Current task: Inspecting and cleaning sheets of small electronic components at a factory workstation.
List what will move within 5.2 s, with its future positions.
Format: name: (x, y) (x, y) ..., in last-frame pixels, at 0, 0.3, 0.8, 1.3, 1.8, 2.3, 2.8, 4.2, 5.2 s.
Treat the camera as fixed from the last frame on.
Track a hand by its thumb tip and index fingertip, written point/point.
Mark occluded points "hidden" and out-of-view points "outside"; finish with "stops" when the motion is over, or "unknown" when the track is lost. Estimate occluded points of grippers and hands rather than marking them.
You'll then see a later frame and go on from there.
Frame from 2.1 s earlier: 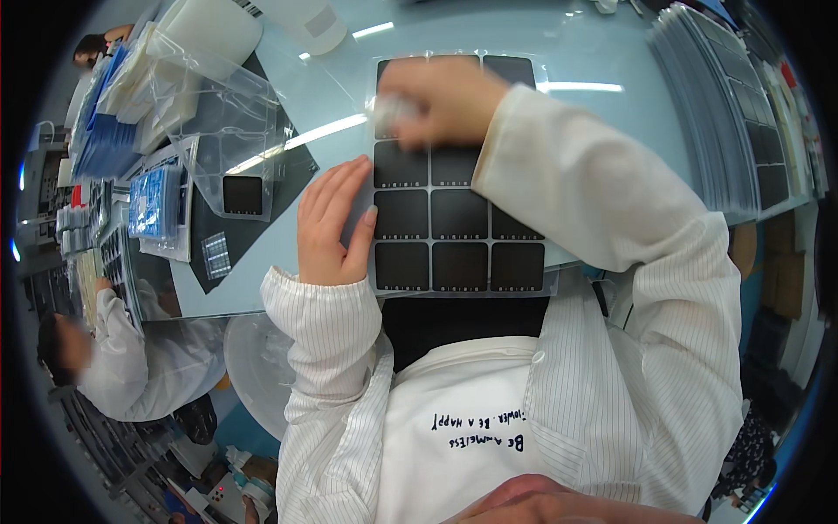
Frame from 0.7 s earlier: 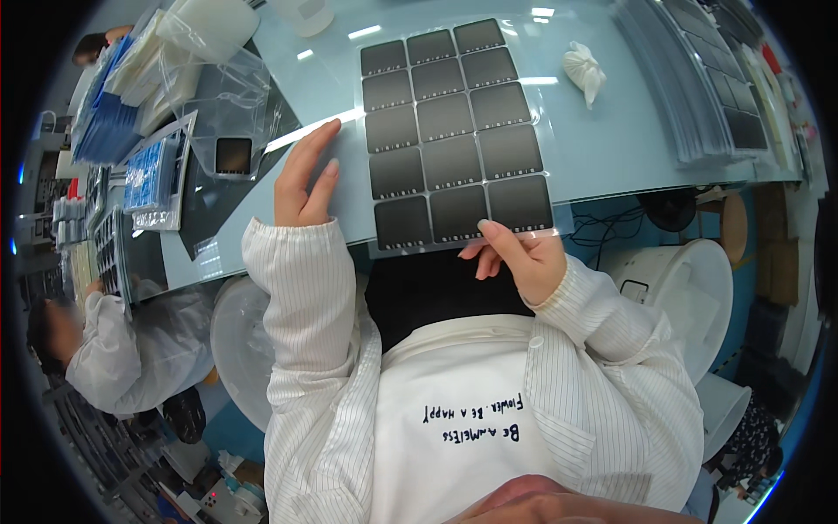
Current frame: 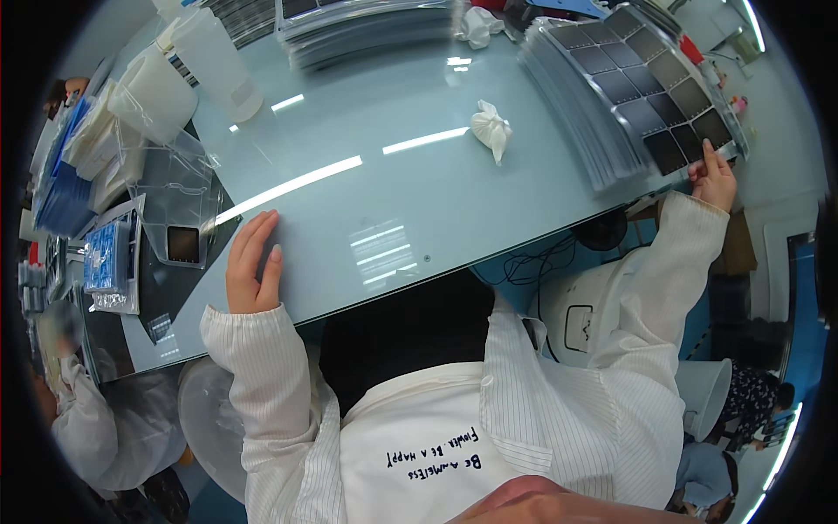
sheet of black display panels: (639, 81) (634, 75) (623, 80) (584, 76) stops
sheet of black display panels: (360, 5) (360, 5) (360, 5) (360, 5) outside (360, 3) (372, 213) (423, 285) (405, 296)
left hand: (273, 253)/(273, 218) (274, 251)/(274, 220) (275, 251)/(275, 222) (278, 252)/(277, 225) (279, 252)/(279, 227) (281, 248)/(281, 224) (260, 263)/(291, 235) (297, 323)/(309, 327) (268, 332)/(282, 330)
right hand: (703, 139)/(698, 141) (684, 131)/(683, 139) (681, 127)/(704, 138) (481, 22)/outside (398, 21)/outside outside (510, 151)/(525, 155) (537, 223)/(534, 221) (528, 234)/(528, 230)

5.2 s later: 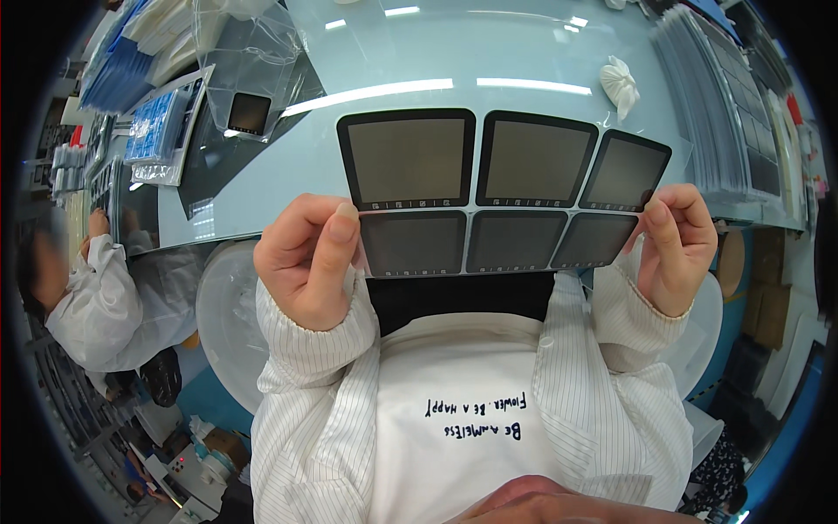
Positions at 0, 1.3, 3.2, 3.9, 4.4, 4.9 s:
sheet of black display panels: (519, 220) (510, 212) (527, 180) (487, 174) (460, 138) (495, 139)
small black display panel: hidden hidden (489, 285) (456, 293) (449, 276) (473, 267)
left hand: (340, 217)/(356, 220) (312, 225)/(347, 206) (392, 234)/(387, 255) (318, 222)/(329, 253) (280, 219)/(308, 227) (293, 224)/(327, 236)
right hand: (653, 204)/(651, 200) (707, 167)/(703, 143) (730, 122)/(721, 84) (719, 111)/(705, 64) (696, 40)/(677, 23) unknown

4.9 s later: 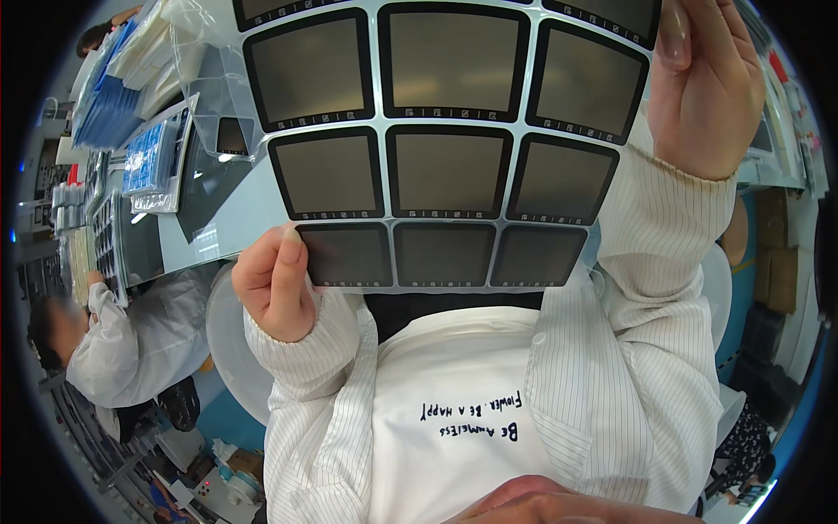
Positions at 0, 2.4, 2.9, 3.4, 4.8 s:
sheet of black display panels: (450, 124) (486, 34) (464, 109) (457, 115) (442, 108)
small black display panel: (444, 254) (484, 110) (470, 173) (470, 175) (463, 168)
left hand: (279, 236)/(314, 245) (286, 203)/(304, 195) (343, 228)/(346, 256) (356, 232)/(355, 259) (443, 179)/(409, 193)

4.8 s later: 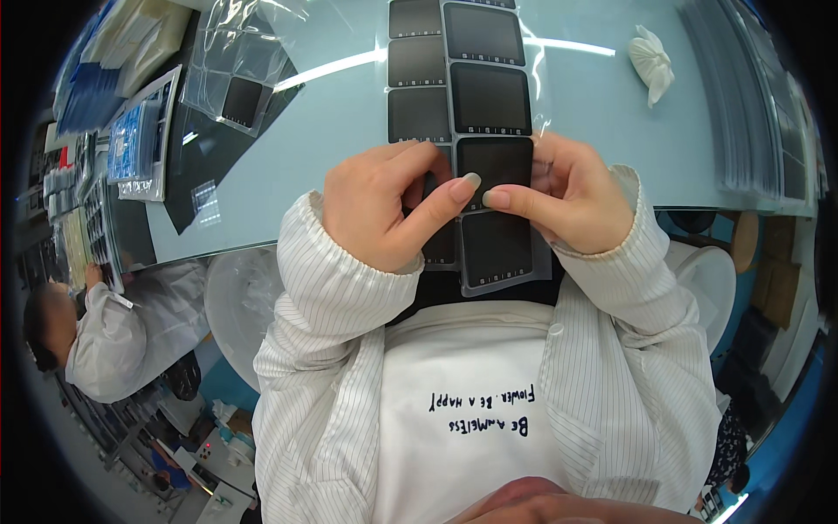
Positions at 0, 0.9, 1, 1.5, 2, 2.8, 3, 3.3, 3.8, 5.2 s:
sheet of black display panels: (478, 100) (479, 85) (485, 83) (482, 82) (484, 80) stops
small black display panel: (494, 170) (379, 212) (380, 274) hidden hidden hidden hidden hidden hidden hidden
small black display panel: (241, 101) (241, 101) (241, 101) (241, 101) (241, 101) (211, 120) (192, 207) (341, 368) (392, 336) (500, 210)
clear plastic backing film: (241, 60) (241, 60) (241, 60) (241, 60) (241, 60) (215, 77) (190, 129) (299, 229) (327, 230) (276, 311)
left hand: (470, 186)/(427, 193) (354, 217)/(351, 244) (350, 276)/(328, 284) (257, 206)/(263, 206) (189, 141)/(207, 124) (174, 135)/(180, 132) (145, 239)/(146, 228) (301, 386)/(265, 364) (369, 333)/(349, 335) (277, 337)/(279, 342)
right hand: (495, 203)/(486, 170) (554, 155)/(578, 96) (562, 150)/(582, 92) (559, 148)/(579, 92) (564, 140)/(582, 89) (645, 158)/(668, 130) (610, 244)/(637, 182) (388, 369)/(367, 242) (428, 400)/(352, 302) (481, 293)/(460, 163)

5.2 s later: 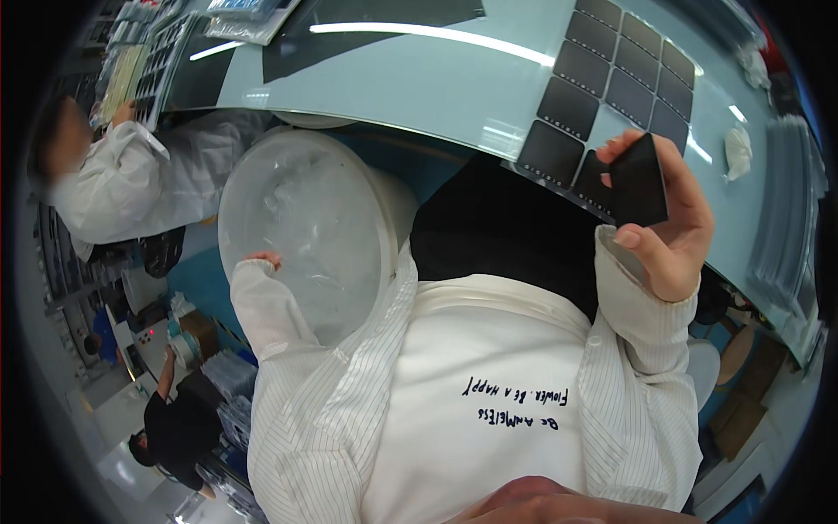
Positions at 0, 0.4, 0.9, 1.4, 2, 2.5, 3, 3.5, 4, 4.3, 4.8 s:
crumpled white wiping cloth: (737, 152) (737, 152) (737, 152) (737, 152) (737, 152) (722, 158) (637, 169) (661, 135) (543, 142) (633, 101) (548, 100)
small black display panel: (639, 182) (678, 165) (616, 144) (607, 135) (617, 127) stops
left hand: (275, 254)/(274, 260) (233, 249)/(232, 251) (376, 75)/(382, 67) (514, 82)/(554, 56) (529, 108)/(561, 55) (527, 105)/(559, 55) (520, 102)/(547, 52) (513, 101)/(542, 55) (515, 103)/(542, 59) (524, 105)/(552, 62) (524, 100)/(548, 37)
right hand: (606, 240)/(627, 134) (647, 204)/(682, 136) (612, 170)/(629, 139) (610, 163)/(625, 140) (731, 196)/(754, 174) (718, 164)/(736, 161) (639, 195)/(652, 167) (641, 157)/(654, 137) (573, 159)/(586, 137) (617, 130)/(627, 119) (585, 103)/(592, 81)

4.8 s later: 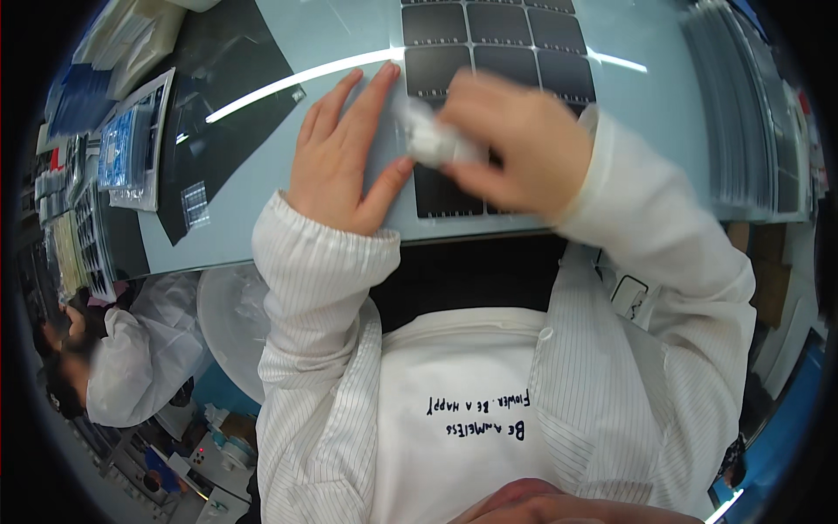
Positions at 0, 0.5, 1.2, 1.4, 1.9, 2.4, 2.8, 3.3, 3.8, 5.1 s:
crumpled white wiping cloth: (432, 138) (436, 96) outside outside (466, 102) (517, 74) outside outside outside (485, 22)
right hand: (472, 123)/(469, 94) (476, 95)/(459, 60) (424, 15)/outside outside (503, 98)/(499, 65) (547, 109)/(538, 75) (567, 23)/(577, 10) outside outside (486, 36)/(513, 17)

